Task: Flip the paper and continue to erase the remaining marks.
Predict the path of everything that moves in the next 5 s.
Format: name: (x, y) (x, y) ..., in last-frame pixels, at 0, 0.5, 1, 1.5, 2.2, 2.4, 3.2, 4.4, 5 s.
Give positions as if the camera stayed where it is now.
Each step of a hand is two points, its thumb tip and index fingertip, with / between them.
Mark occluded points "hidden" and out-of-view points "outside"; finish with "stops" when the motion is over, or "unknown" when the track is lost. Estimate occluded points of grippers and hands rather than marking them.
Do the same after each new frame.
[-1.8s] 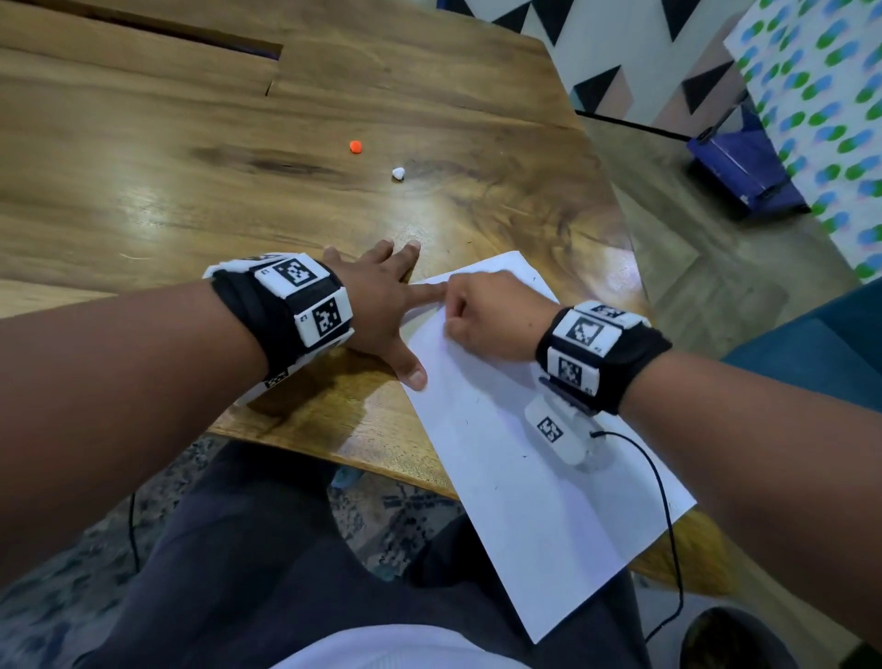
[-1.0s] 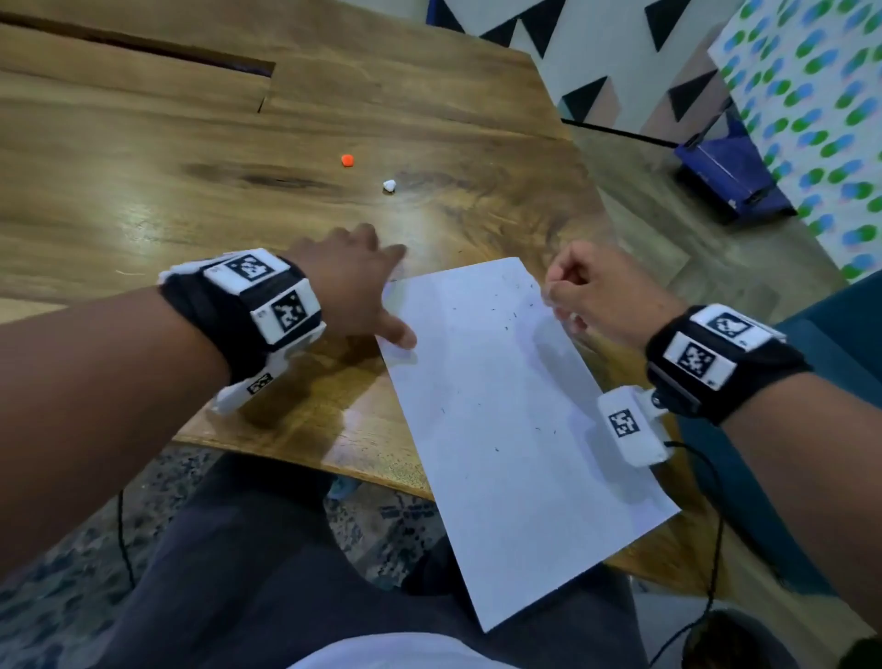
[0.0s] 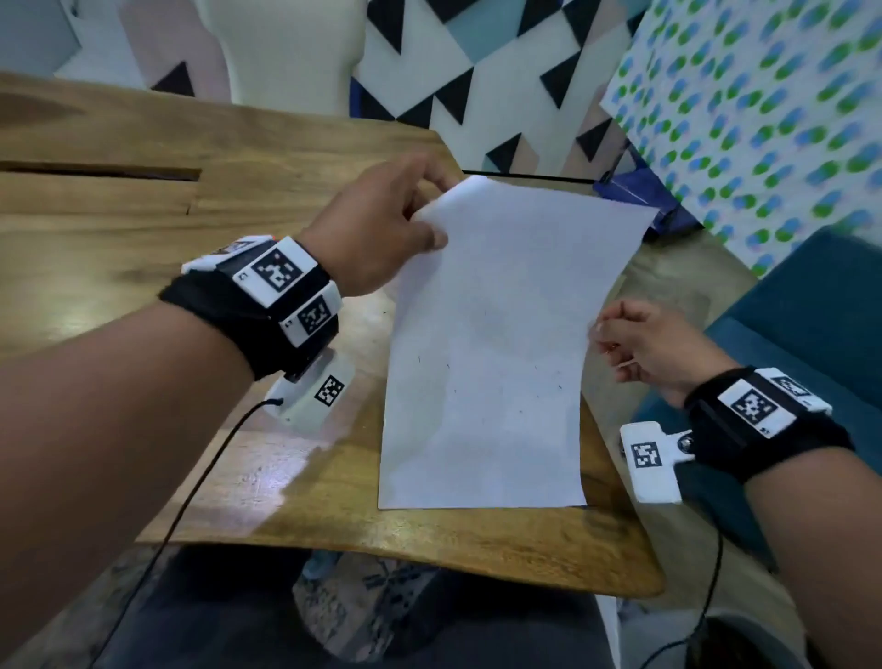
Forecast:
white sheet of paper: (496, 345) (624, 176) (521, 209) (410, 377) (395, 384) (395, 384) (395, 384) (395, 384) (408, 445)
left hand: (441, 237)/(451, 198) (520, 115)/(509, 15) (419, 153)/(399, 69) (337, 388)/(332, 287) (331, 494)/(341, 377) (330, 489)/(338, 373) (327, 495)/(345, 377) (327, 494)/(346, 375) (352, 501)/(350, 440)
right hand: (593, 332)/(594, 330) (716, 249)/(723, 261) (650, 244)/(665, 252) (499, 335)/(501, 336) (354, 405)/(358, 396) (347, 400)/(356, 395) (353, 431)/(362, 427) (393, 387)/(399, 389) (437, 387)/(442, 388)

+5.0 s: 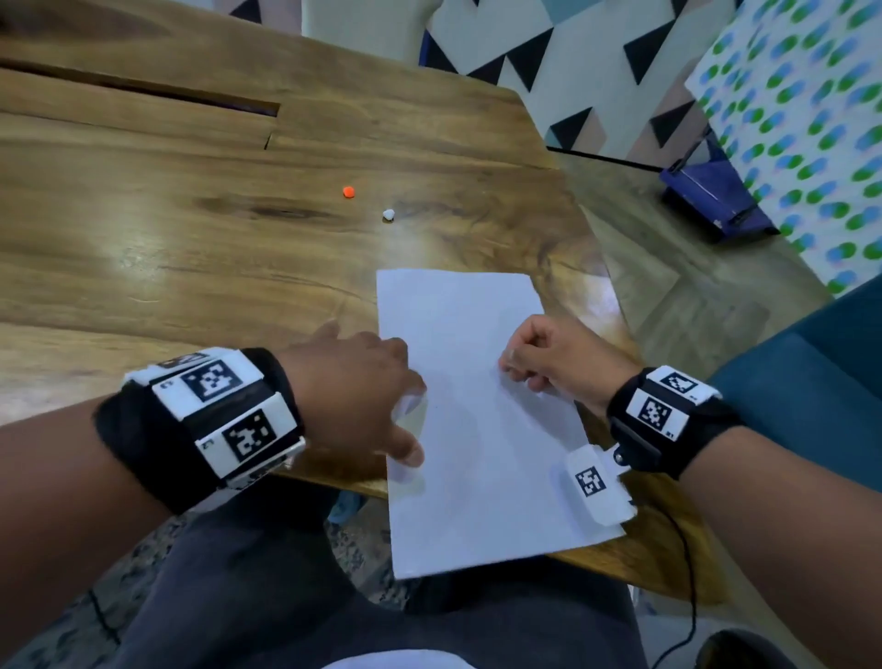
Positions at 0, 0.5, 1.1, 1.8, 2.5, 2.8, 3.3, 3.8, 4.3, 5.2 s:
white sheet of paper: (482, 411) (483, 446) (485, 444) (485, 444) (485, 444) (485, 444) (476, 433) (457, 436) (458, 425) (452, 405)
left hand: (422, 458)/(416, 398) (425, 403)/(423, 300) (420, 405)/(422, 305) (420, 407)/(438, 308) (422, 407)/(444, 308) (423, 408)/(445, 309) (466, 410)/(486, 334) (477, 476)/(489, 361) (467, 467)/(493, 355) (469, 474)/(500, 351)
right hand: (511, 357)/(515, 359) (468, 311)/(476, 316) (456, 320)/(458, 320) (501, 305)/(505, 311) (493, 346)/(494, 346) (495, 324)/(498, 326) (528, 364)/(534, 366) (495, 419)/(501, 419) (518, 381)/(521, 384) (507, 412)/(509, 409)

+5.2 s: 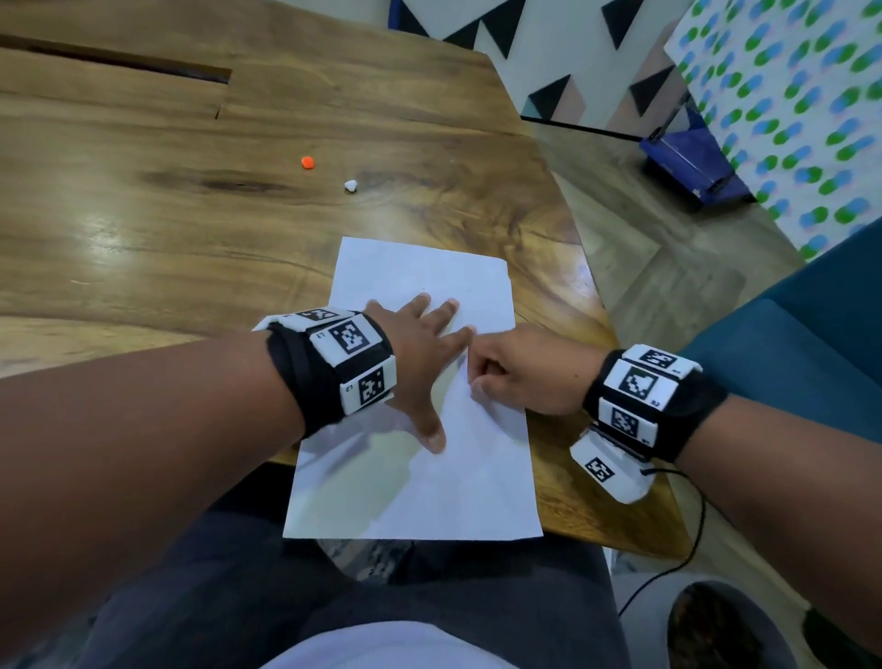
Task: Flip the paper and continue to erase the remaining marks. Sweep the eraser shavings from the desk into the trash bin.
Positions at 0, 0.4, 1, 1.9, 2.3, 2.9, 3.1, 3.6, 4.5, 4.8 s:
white sheet of paper: (420, 379) (420, 380) (420, 380) (422, 382) (424, 368) (556, 224) (709, 102) (586, 77) (237, 320) (241, 311)
left hand: (438, 447)/(469, 323) (436, 449)/(468, 323) (436, 446)/(468, 322) (345, 310)/(309, 297) (357, 297)/(350, 246) (442, 180)/(475, 160) (533, 107)/(543, 97) (410, 107)/(418, 96) (120, 264)/(123, 233) (128, 261)/(102, 207)
right hand: (475, 383)/(478, 381) (478, 408)/(479, 408) (487, 390)/(492, 389) (533, 331)/(527, 346) (526, 331)/(509, 327) (622, 250)/(629, 252) (778, 189)/(768, 219) (667, 167)/(694, 226) (313, 277)/(309, 279) (280, 279)/(290, 266)

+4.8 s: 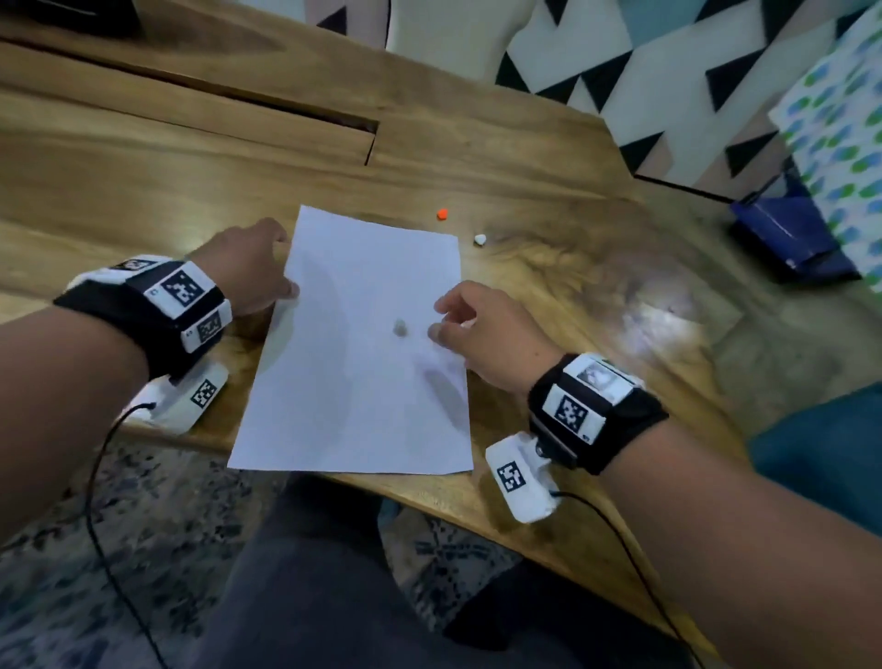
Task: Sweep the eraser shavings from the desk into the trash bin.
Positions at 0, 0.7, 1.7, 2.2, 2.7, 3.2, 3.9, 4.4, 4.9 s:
white sheet of paper: (367, 342) (372, 337) (378, 323) stops
left hand: (296, 291)/(282, 242) (467, 379)/(464, 330) (503, 333)/(502, 314) (537, 312)/(530, 309) (549, 308)/(544, 305) (596, 359)/(609, 353) (571, 402)/(580, 379) (580, 377)/(579, 359) (602, 344)/(589, 346)
right hand: (431, 330)/(437, 316) (686, 452)/(621, 428) (592, 363)/(530, 388) (613, 364)/(556, 386) (647, 348)/(576, 355) (756, 402)/(673, 406) (775, 516)/(697, 532) (706, 454)/(626, 467) (641, 386)/(581, 381)

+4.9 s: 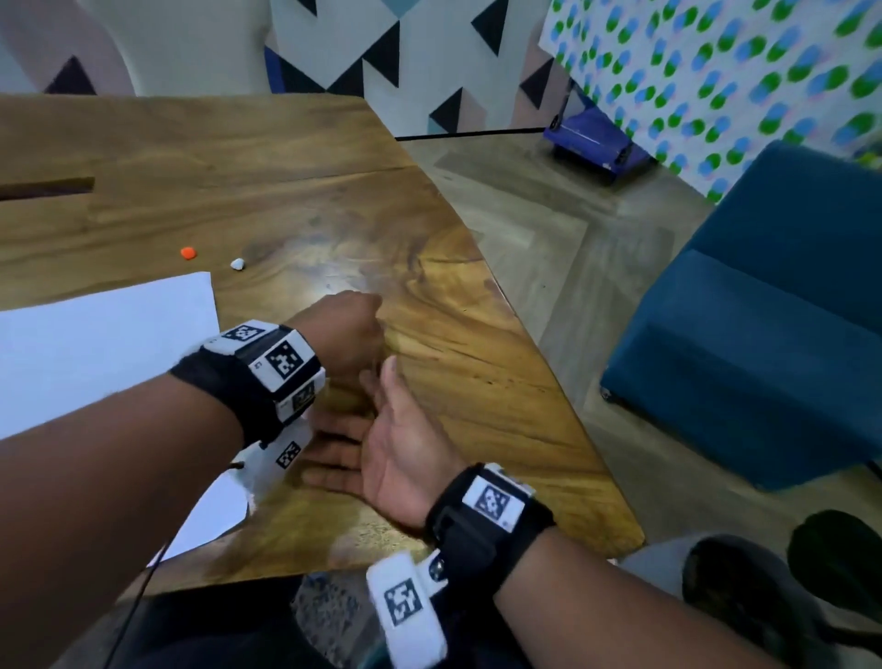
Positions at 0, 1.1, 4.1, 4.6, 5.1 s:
left hand: (373, 323)/(364, 330) (464, 342)/(464, 320) unknown
right hand: (386, 356)/(336, 375) (554, 351)/(496, 384) unknown

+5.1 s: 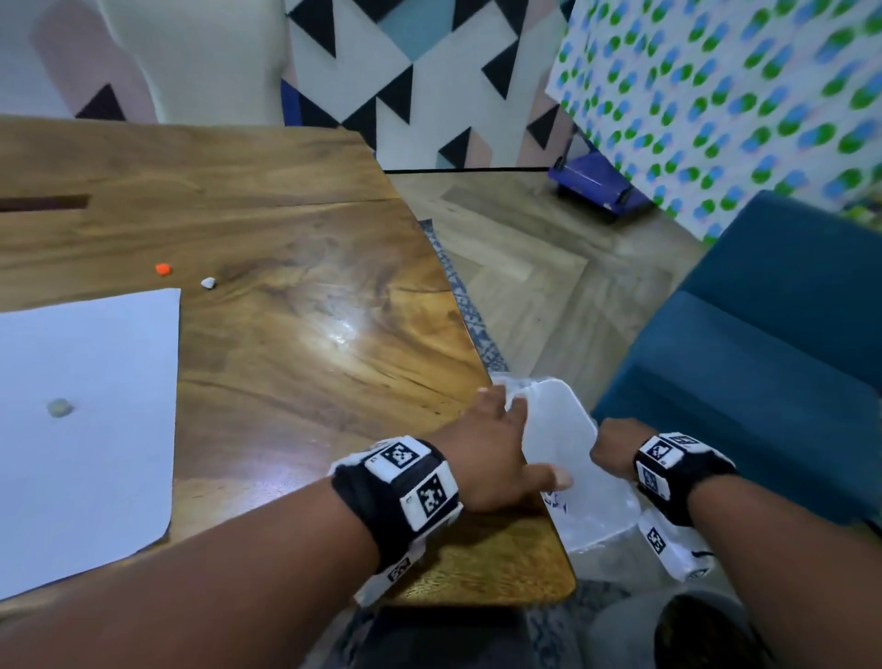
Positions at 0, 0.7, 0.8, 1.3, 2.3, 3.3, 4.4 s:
left hand: (560, 473)/(512, 387) (597, 500)/(533, 406) (508, 450)/(451, 374) (621, 557)/(557, 442) (604, 523)/(544, 423) (573, 476)/(541, 392) (485, 394)/(456, 343)
right hand: (606, 451)/(607, 459) (607, 443)/(619, 451) (609, 444)/(618, 454) (602, 455)/(614, 461) (592, 440)/(603, 448) (597, 444)/(605, 450) (588, 437)/(601, 443)

